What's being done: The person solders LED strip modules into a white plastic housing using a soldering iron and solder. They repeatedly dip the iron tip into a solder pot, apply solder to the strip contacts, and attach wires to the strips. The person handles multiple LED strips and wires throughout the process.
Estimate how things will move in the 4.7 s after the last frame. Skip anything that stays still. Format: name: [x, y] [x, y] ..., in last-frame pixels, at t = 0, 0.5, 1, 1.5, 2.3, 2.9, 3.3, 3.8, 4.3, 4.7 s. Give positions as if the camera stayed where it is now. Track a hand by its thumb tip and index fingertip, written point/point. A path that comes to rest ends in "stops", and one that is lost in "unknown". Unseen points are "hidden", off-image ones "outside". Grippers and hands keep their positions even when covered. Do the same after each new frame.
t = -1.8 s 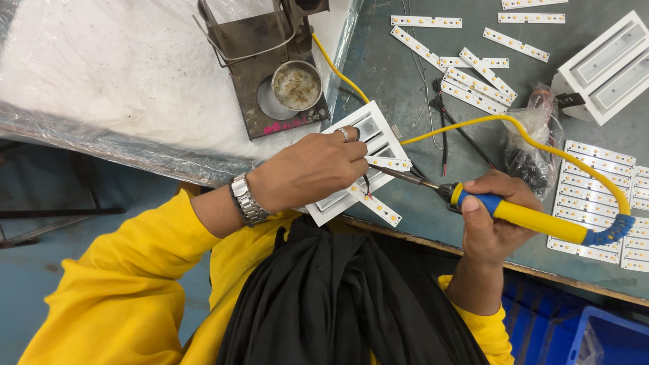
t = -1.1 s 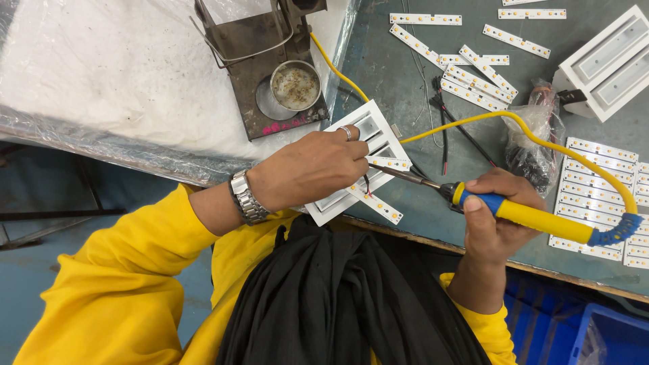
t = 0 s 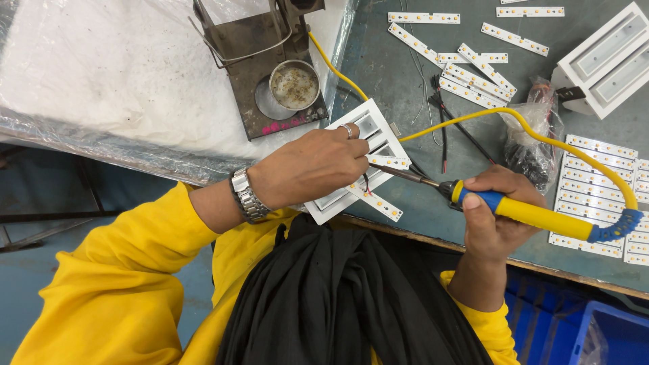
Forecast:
yellow and blue soldering iron: [487, 201] [484, 199] [485, 201] [479, 199] [485, 190] [524, 156] [441, 143] [429, 134] [447, 119] [442, 133]
white plastic light housing: [350, 165] [350, 165] [347, 171] [347, 171] [339, 170] [314, 171] stops
white LED strip: [373, 160] [373, 160] [371, 164] [370, 163] [364, 165] [372, 133] [366, 110] [354, 108] [356, 135] [357, 143]
left hand: [347, 168]/[345, 166] [347, 167]/[345, 164] [344, 171]/[344, 168] [343, 171]/[343, 168] [338, 170]/[340, 168] [354, 148]/[350, 142] [357, 125]/[349, 128] [351, 123]/[346, 122] [342, 140]/[348, 131] [341, 161]/[355, 146]
right hand: [466, 194]/[475, 187] [463, 193]/[473, 184] [467, 196]/[477, 188] [460, 197]/[469, 186] [478, 188]/[488, 182] [515, 190]/[548, 156] [419, 169]/[438, 150] [372, 144]/[411, 141] [387, 141]/[437, 122] [388, 158]/[434, 135]

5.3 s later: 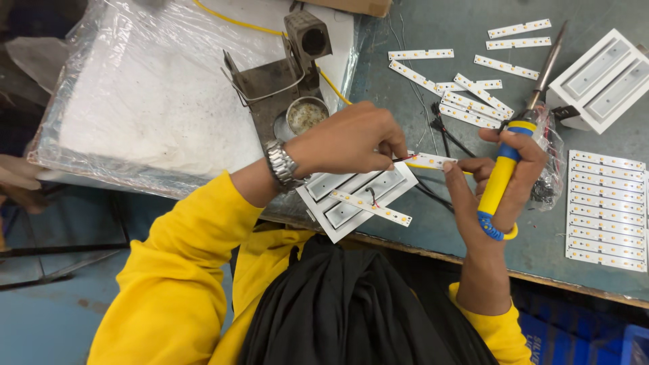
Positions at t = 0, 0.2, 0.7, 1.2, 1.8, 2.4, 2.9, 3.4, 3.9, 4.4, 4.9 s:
yellow and blue soldering iron: [518, 134] [522, 126] [475, 120] [449, 137] [452, 146] [467, 151] [543, 178] [539, 194] [514, 189] [503, 196] [491, 216]
white LED strip: [414, 159] [421, 157] [390, 181] [383, 183] [389, 185] [388, 185] [386, 183] [383, 181] [375, 179] [370, 177] [370, 175]
left hand: [391, 164]/[399, 155] [396, 157]/[400, 153] [386, 175]/[395, 168] [375, 189]/[370, 185] [379, 191]/[374, 188] [378, 191]/[373, 187] [377, 189]/[370, 187] [375, 189]/[366, 187] [367, 184]/[360, 185] [363, 184]/[356, 184] [364, 180]/[355, 180]
right hand: [448, 165]/[502, 141] [459, 165]/[503, 136] [436, 177]/[467, 127] [411, 177]/[438, 137] [409, 186]/[439, 151] [423, 185]/[453, 162] [537, 211]/[557, 179] [575, 218]/[556, 193] [536, 216]/[529, 189] [524, 217]/[523, 193] [507, 217]/[513, 205]

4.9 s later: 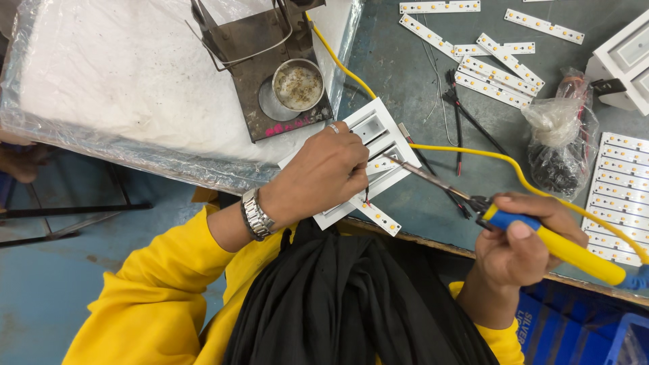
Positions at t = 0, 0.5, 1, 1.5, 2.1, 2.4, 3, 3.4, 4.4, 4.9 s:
yellow and blue soldering iron: [507, 222] [486, 213] [495, 220] [443, 163] [429, 162] [428, 164] [427, 163] [423, 162] [558, 216] [498, 204]
white LED strip: [370, 167] [371, 167] [373, 166] [375, 168] [366, 175] [366, 176] [356, 178] stops
left hand: [363, 172]/[353, 172] [362, 169]/[355, 170] [364, 172]/[354, 172] [366, 174]/[357, 172] [358, 178]/[355, 170] [355, 177]/[349, 171] [349, 183]/[341, 178] stops
right hand: [526, 225]/[535, 210] [490, 214]/[479, 199] [499, 226]/[515, 205] [411, 184]/[425, 170] [379, 183]/[407, 176] [381, 180]/[406, 176] [380, 179]/[402, 173] [376, 179]/[398, 172] [599, 262]/[578, 207] [509, 203]/[506, 194]

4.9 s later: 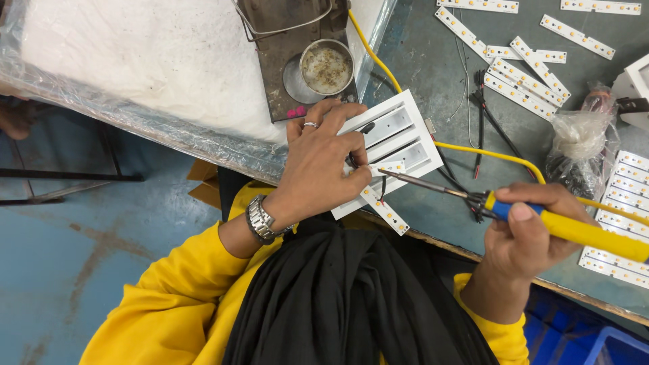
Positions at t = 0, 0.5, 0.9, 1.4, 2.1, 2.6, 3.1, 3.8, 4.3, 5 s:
yellow and blue soldering iron: [512, 210] [504, 198] [502, 200] [507, 202] [501, 206] [531, 182] [460, 13] [373, 10] stops
white plastic light housing: [373, 153] [373, 153] [373, 154] [373, 155] [373, 154] [372, 154] [366, 158] [374, 161] [354, 174] hidden
white LED strip: [373, 169] [373, 169] [373, 170] [373, 171] [372, 171] [372, 171] [378, 179] [389, 179] [356, 186] outside
white LED strip: [378, 205] [378, 205] [378, 205] [378, 205] [378, 205] [378, 205] [378, 205] [378, 205] [368, 219] outside
left hand: [362, 174]/[354, 170] [362, 173]/[355, 169] [362, 174]/[353, 168] [362, 176]/[353, 172] [361, 176]/[352, 172] [361, 176]/[353, 170] [373, 183]/[371, 142] [365, 212]/[382, 137] [338, 225]/[331, 142] outside
right hand: [524, 210]/[521, 201] [512, 193]/[504, 184] [505, 200]/[499, 186] [510, 202]/[508, 188] [494, 206]/[487, 188] [542, 180]/[557, 169] outside [405, 82]/[406, 47] [505, 180]/[501, 141] [560, 282]/[560, 265]

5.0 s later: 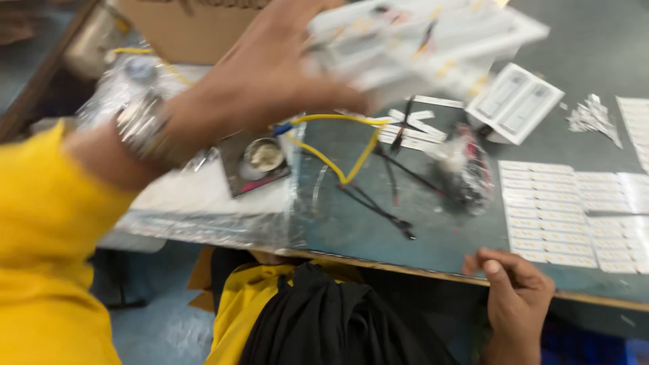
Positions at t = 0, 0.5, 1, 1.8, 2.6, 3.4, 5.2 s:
white plastic light housing: [426, 46] hidden hidden outside hidden hidden hidden
white plastic light housing: [515, 103] [515, 103] [515, 103] [470, 90] [252, 215] [278, 195] [303, 177]
black connector wire with red tip: [411, 172] [411, 172] [411, 172] [411, 172] hidden [438, 208] hidden
left hand: [359, 109]/[357, 42] [622, 34]/[572, 21] unknown
right hand: [487, 263]/[482, 248] [427, 261]/[428, 252] [408, 259]/[405, 253] [435, 233]/[433, 223] [438, 161]/[436, 150] [450, 213]/[451, 207] [425, 121]/[428, 119]

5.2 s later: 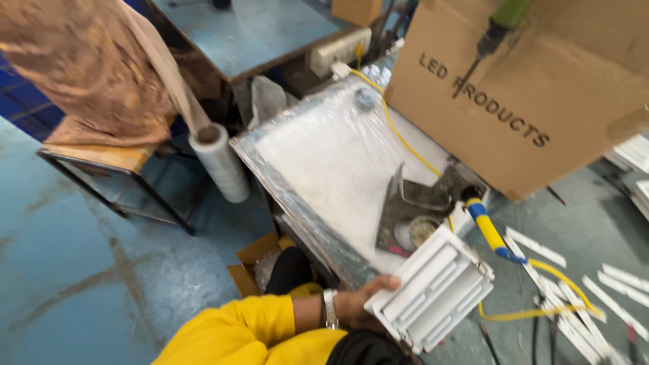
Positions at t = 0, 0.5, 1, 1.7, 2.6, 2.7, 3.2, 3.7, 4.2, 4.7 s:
white plastic light housing: [431, 291] [428, 315] [406, 306] [412, 306] [418, 341] [421, 344] [422, 336] [411, 312] [407, 332] [410, 308]
black connector wire with red tip: hidden outside outside outside outside outside outside outside outside [433, 352]
left hand: [396, 280]/[436, 302] [388, 295]/[450, 331] [371, 331]/[440, 330] [371, 355]/[456, 331] outside outside outside [360, 344]/[395, 350] [359, 344]/[402, 356] [383, 315]/[437, 328]
right hand: [600, 347]/[603, 347] outside outside outside outside outside outside outside outside outside

